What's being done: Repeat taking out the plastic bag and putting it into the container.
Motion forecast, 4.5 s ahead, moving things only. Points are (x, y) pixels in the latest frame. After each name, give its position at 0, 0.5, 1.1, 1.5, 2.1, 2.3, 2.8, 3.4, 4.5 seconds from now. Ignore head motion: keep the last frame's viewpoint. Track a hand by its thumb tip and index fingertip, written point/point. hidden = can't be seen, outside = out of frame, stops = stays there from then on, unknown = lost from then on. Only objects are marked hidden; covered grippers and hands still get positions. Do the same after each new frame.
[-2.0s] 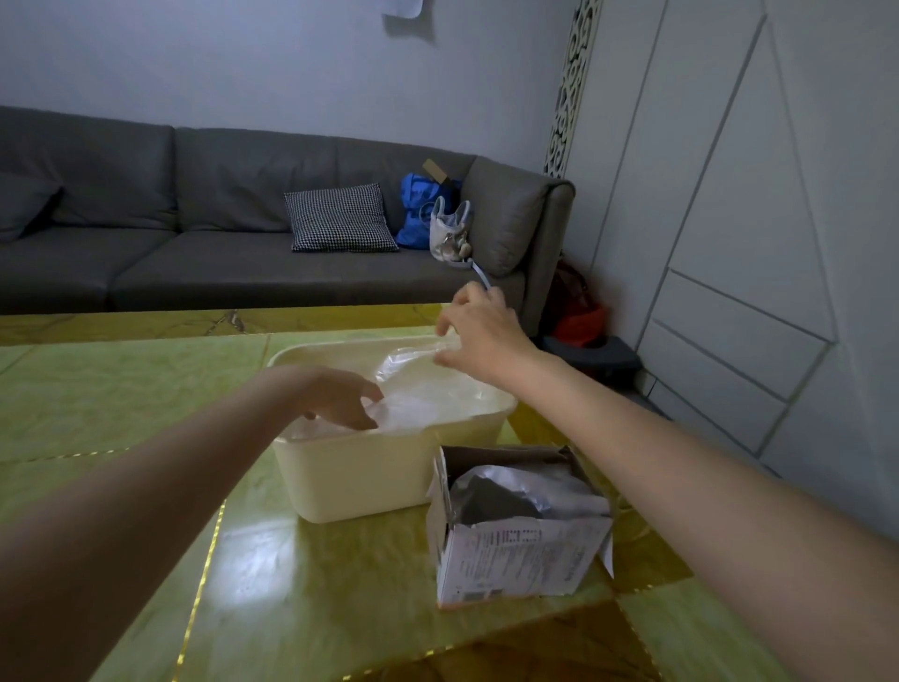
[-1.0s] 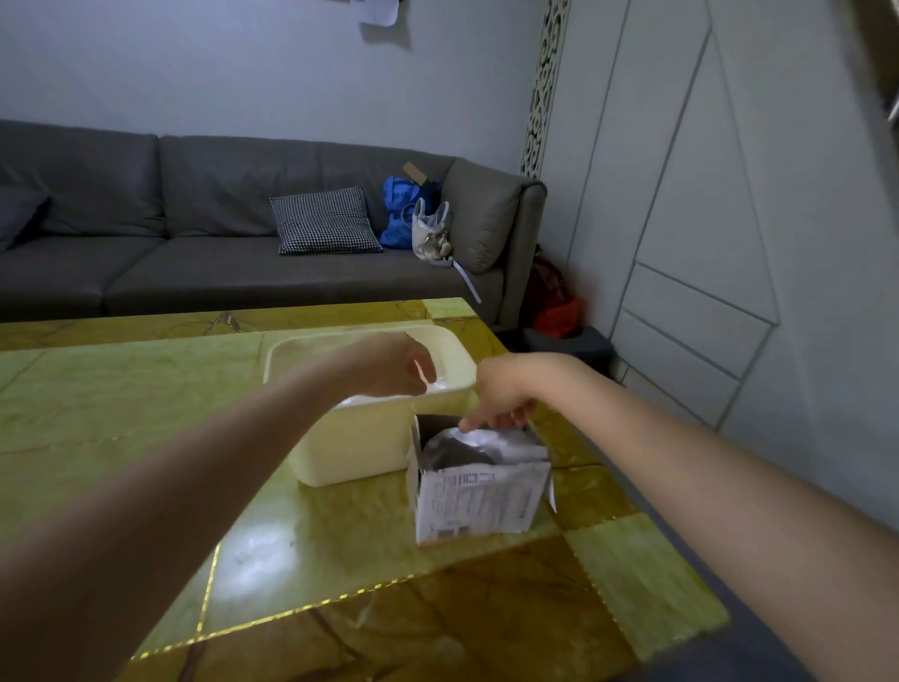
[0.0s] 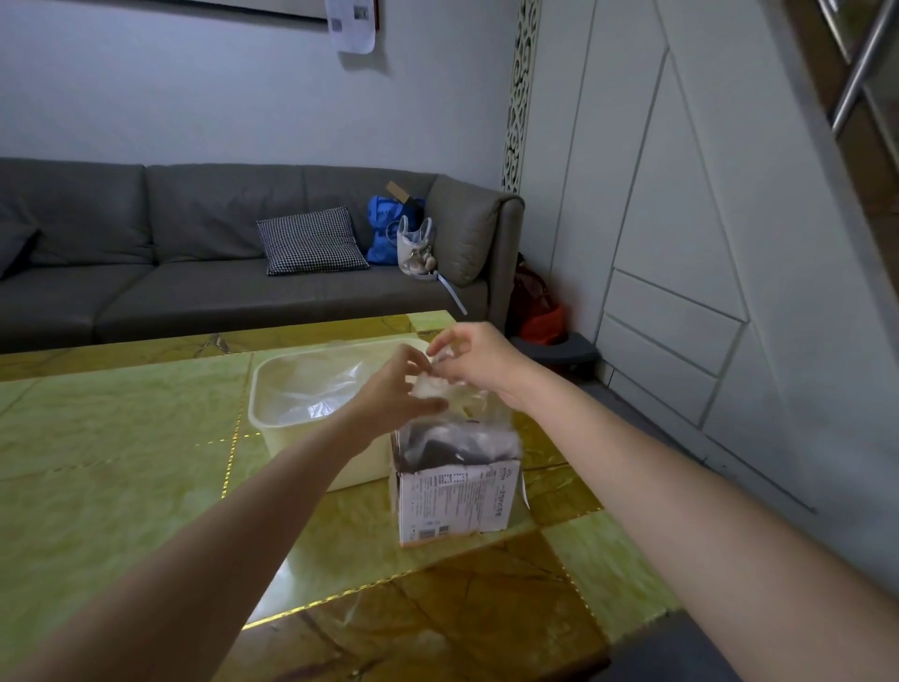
clear plastic bag: (452, 408) (431, 358) (381, 356) (347, 331) (364, 384) (358, 395) (338, 397) stops
clear plastic bag: hidden hidden hidden hidden hidden hidden hidden (453, 439) (459, 404)
left hand: (451, 400)/(435, 369) (391, 355)/(398, 360) (369, 309)/(383, 311) (285, 324)/(283, 332) (351, 414)/(364, 374) (341, 414)/(357, 389) (337, 382)/(345, 369) (421, 427)/(420, 435) (433, 382)/(428, 366)
right hand: (430, 376)/(428, 362) (476, 318)/(451, 290) (431, 313)/(417, 291) (413, 317)/(398, 311) (366, 363)/(368, 343) (390, 411)/(377, 386) (400, 361)/(409, 363) (462, 430)/(466, 416) (447, 365)/(449, 369)

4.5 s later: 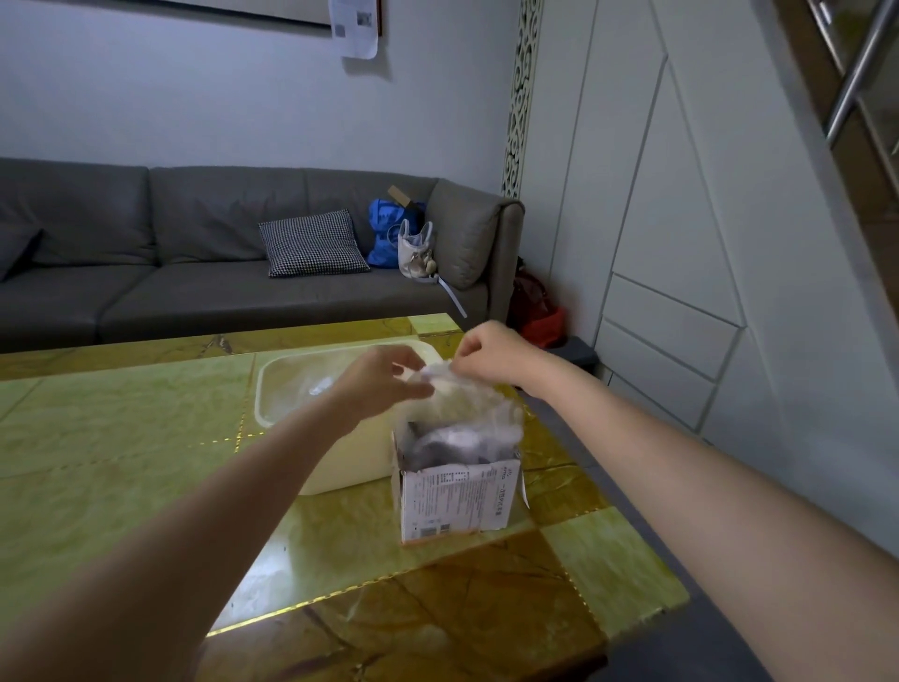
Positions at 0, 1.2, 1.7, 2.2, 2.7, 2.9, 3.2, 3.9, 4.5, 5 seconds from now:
clear plastic bag: (461, 404) (341, 339) (380, 388) (365, 398) (332, 393) (332, 393) (332, 393) hidden hidden hidden
clear plastic bag: hidden hidden hidden hidden hidden (460, 450) (465, 435) (424, 385) (431, 381) (368, 333)
left hand: (435, 382)/(430, 367) (259, 309)/(238, 320) (351, 406)/(361, 394) (339, 415)/(351, 403) (387, 374)/(401, 371) (431, 427)/(441, 428) (421, 426)/(425, 430) (431, 345)/(426, 343) (409, 391)/(421, 363) (280, 305)/(285, 309)
right hand: (449, 366)/(450, 370) (412, 323)/(401, 316) (420, 379)/(400, 362) (405, 402)/(394, 393) (433, 371)/(453, 386) (453, 455)/(470, 441) (452, 417)/(451, 412) (443, 420)/(450, 410) (467, 348)/(472, 334) (458, 305)/(431, 304)

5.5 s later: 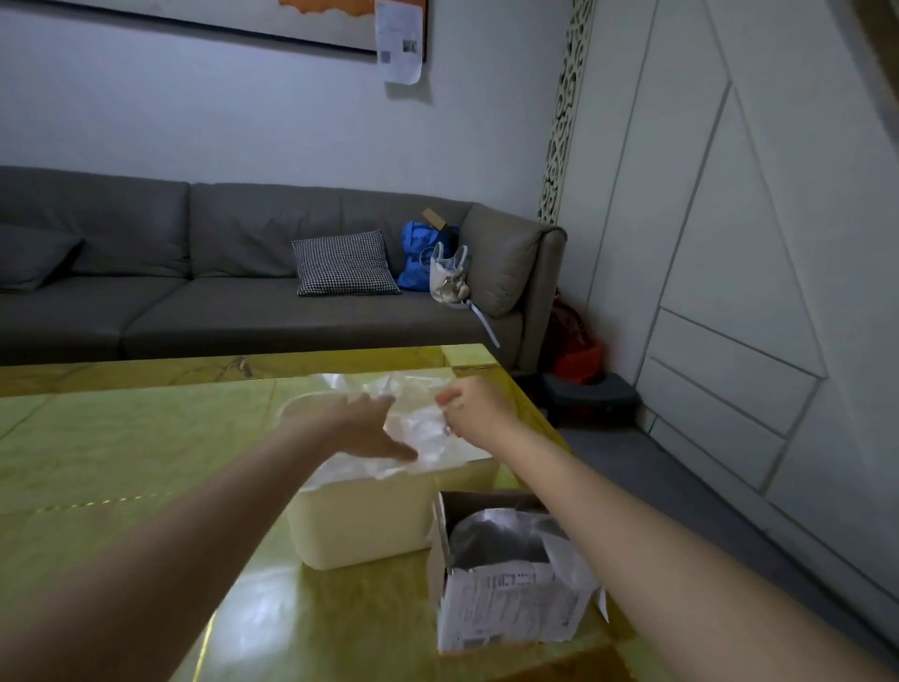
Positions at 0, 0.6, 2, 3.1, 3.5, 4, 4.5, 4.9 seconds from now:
clear plastic bag: (400, 426) (395, 454) (326, 459) hidden hidden hidden hidden hidden
clear plastic bag: hidden hidden (476, 491) (477, 409) (467, 400) (480, 422) (459, 418) (426, 384)
left hand: (413, 448)/(394, 391) (357, 473)/(367, 452) (473, 441)/(468, 432) (421, 370)/(420, 387) (389, 333)/(400, 353) (427, 367)/(440, 370) (433, 372)/(434, 373) (374, 343)/(371, 331)
right hand: (452, 408)/(437, 402) (429, 468)/(428, 445) (482, 480)/(515, 473) (582, 361)/(587, 356) (584, 391)/(588, 380) (537, 545)/(529, 550) (584, 309)/(529, 373) (515, 305)/(508, 303)

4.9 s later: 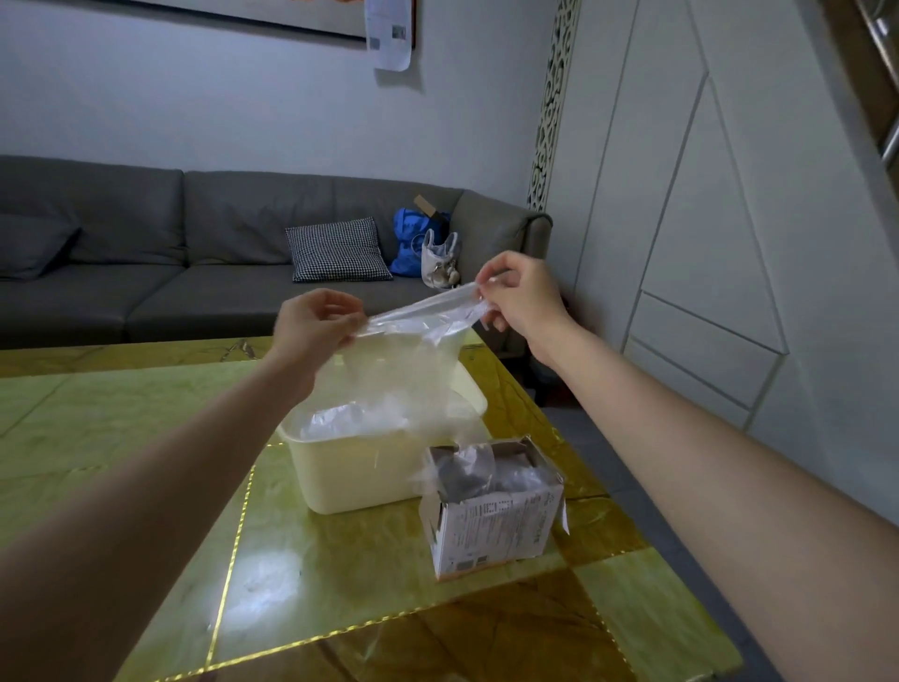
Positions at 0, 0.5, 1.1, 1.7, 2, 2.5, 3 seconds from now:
clear plastic bag: (410, 352) (394, 389) (394, 413) hidden hidden hidden hidden
clear plastic bag: hidden (465, 461) (465, 461) (495, 476) (464, 387) (430, 390) (438, 371)
left hand: (366, 317)/(363, 307) (403, 402)/(403, 359) (367, 421)/(370, 402) (463, 433)/(471, 402) (464, 373)/(464, 389) (394, 318)/(404, 368) (359, 371)/(367, 379)
right hand: (485, 284)/(478, 283) (434, 375)/(416, 352) (423, 429)/(418, 406) (485, 454)/(480, 442) (450, 308)/(454, 322) (484, 337)/(480, 370) (520, 331)/(514, 340)

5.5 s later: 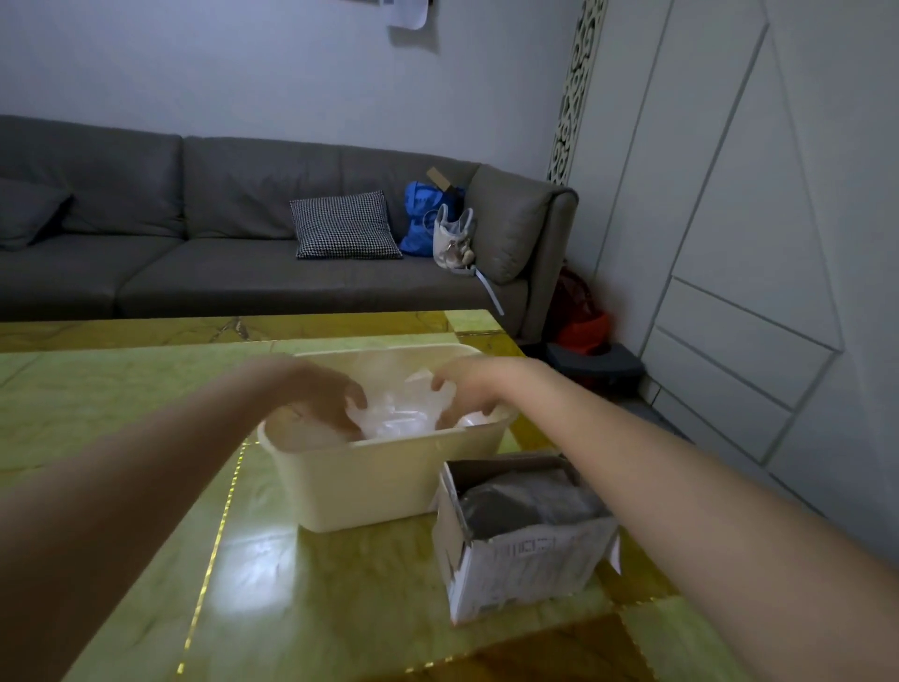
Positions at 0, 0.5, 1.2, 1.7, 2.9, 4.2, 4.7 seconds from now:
clear plastic bag: (403, 408) (339, 400) hidden hidden hidden hidden hidden
clear plastic bag: hidden (521, 509) (513, 396) (497, 386) (383, 279) (399, 404) (356, 406)
left hand: (360, 434)/(362, 400) (469, 440)/(480, 425) (489, 375)/(476, 387) (443, 369)/(438, 380) (335, 313)/(330, 296) (361, 438)/(387, 395) (481, 447)/(491, 444)
right hand: (439, 421)/(433, 384) (511, 480)/(518, 480) (570, 313)/(573, 326) (586, 320)/(590, 319) (435, 228)/(420, 235) (442, 424)/(435, 392) (508, 492)/(521, 497)

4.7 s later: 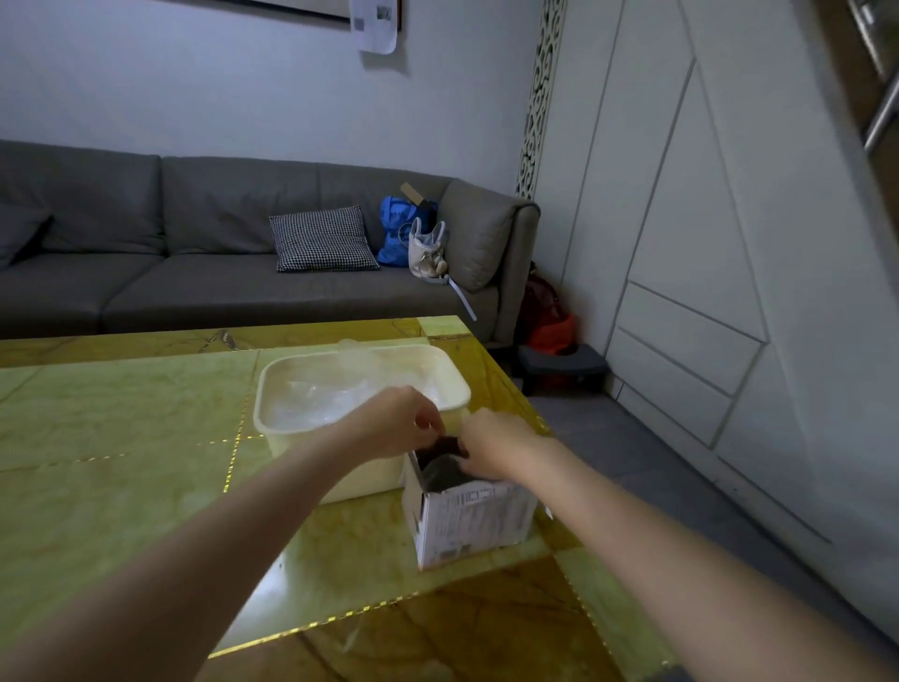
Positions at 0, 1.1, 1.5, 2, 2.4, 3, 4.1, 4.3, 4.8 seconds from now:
clear plastic bag: hidden (478, 375) (456, 343) (448, 373) (413, 332) (360, 369) (348, 386) (348, 386) hidden
clear plastic bag: hidden hidden hidden hidden hidden hidden hidden (466, 465) (459, 397)
left hand: (436, 422)/(446, 421) (442, 347)/(443, 359) (412, 335)/(413, 335) (401, 334)/(434, 332) (326, 296)/(330, 308) (362, 411)/(356, 372) (412, 409)/(422, 405) (436, 443)/(443, 425) (437, 377)/(438, 379)
right hand: (460, 459)/(471, 463) (471, 341)/(478, 328) (482, 364)/(476, 327) (469, 331)/(455, 337) (464, 272)/(463, 277) (409, 356)/(408, 342) (450, 452)/(470, 449) (459, 442)/(455, 446) (485, 350)/(497, 353)

